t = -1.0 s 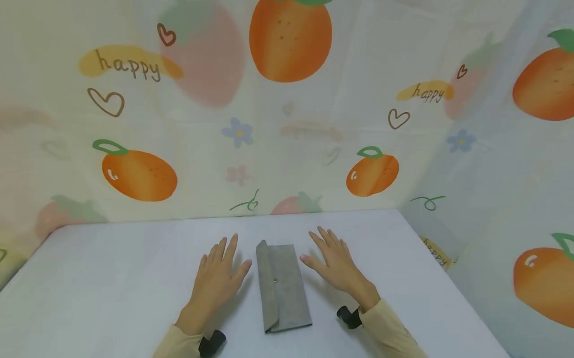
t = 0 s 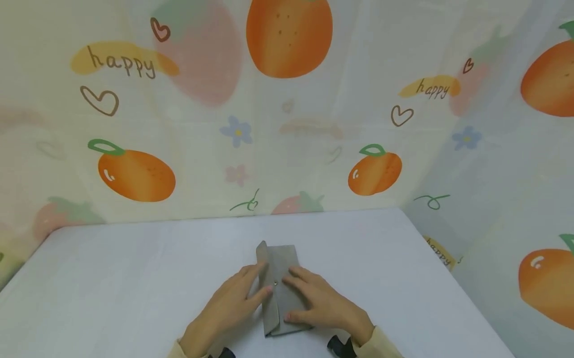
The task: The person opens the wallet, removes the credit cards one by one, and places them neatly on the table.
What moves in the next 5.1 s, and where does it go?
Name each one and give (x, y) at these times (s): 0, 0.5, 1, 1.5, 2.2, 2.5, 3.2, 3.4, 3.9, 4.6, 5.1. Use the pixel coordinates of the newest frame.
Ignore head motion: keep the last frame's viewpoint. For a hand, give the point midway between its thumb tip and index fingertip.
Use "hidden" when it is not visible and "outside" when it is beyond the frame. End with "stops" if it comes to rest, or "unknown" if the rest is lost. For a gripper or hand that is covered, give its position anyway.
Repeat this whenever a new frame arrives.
left hand: (264, 272) (268, 282) (258, 283) (249, 287) (247, 290) (247, 290) stops
right hand: (279, 294) (273, 310) (270, 309) (271, 311) (277, 304) (278, 305) (308, 279) (319, 274) (329, 274) (325, 268) (323, 273)

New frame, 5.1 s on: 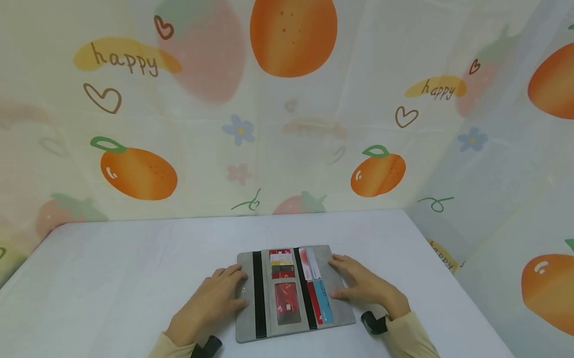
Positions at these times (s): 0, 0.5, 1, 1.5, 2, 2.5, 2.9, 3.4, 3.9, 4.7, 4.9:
left hand: (243, 290) (248, 270) (257, 254) (260, 258) (267, 252) stops

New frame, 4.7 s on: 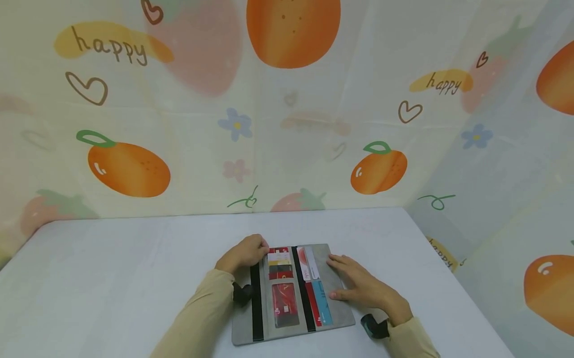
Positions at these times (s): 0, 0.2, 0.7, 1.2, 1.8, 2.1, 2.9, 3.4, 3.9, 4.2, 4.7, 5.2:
red VIP card: (278, 251) (278, 250) (278, 250) (279, 250) (278, 249) (276, 245) (276, 244) (271, 238) (263, 239) (257, 241) (238, 234) (220, 236)
left hand: (263, 250) (262, 250) (262, 249) (263, 249) (263, 248) (260, 243) (266, 241) (259, 229) (252, 227) (245, 230) (223, 226) (205, 229)

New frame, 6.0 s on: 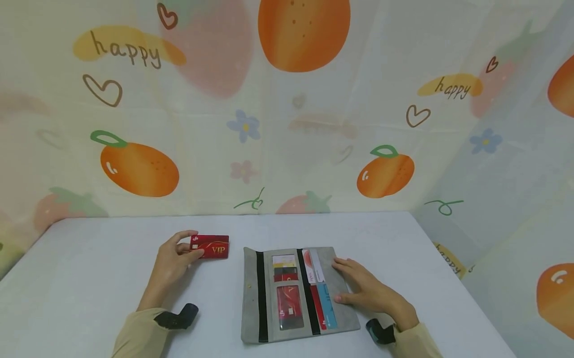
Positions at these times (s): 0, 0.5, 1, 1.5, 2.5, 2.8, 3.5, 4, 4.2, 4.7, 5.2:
left hand: (196, 241) (195, 243) (195, 244) (196, 244) (206, 241) (210, 240) (222, 241) (237, 240) (243, 239) (256, 240) (267, 242)

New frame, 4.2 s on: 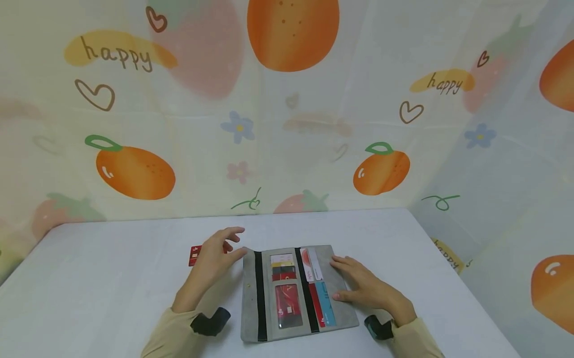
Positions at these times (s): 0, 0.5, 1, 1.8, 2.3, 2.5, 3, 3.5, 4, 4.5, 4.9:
left hand: (240, 239) (254, 240) (264, 241) (272, 250) (273, 257) (273, 258) (273, 257) (270, 256) stops

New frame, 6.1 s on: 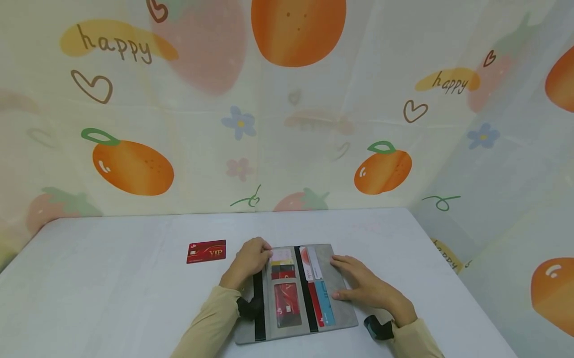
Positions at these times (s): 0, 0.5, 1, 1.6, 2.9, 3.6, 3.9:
pale lilac card: (281, 255) (281, 254) (280, 252) (279, 251) (268, 245) (257, 246) (251, 245)
left hand: (266, 251) (269, 252) (266, 247) (267, 246) (257, 234) (247, 238) (239, 238)

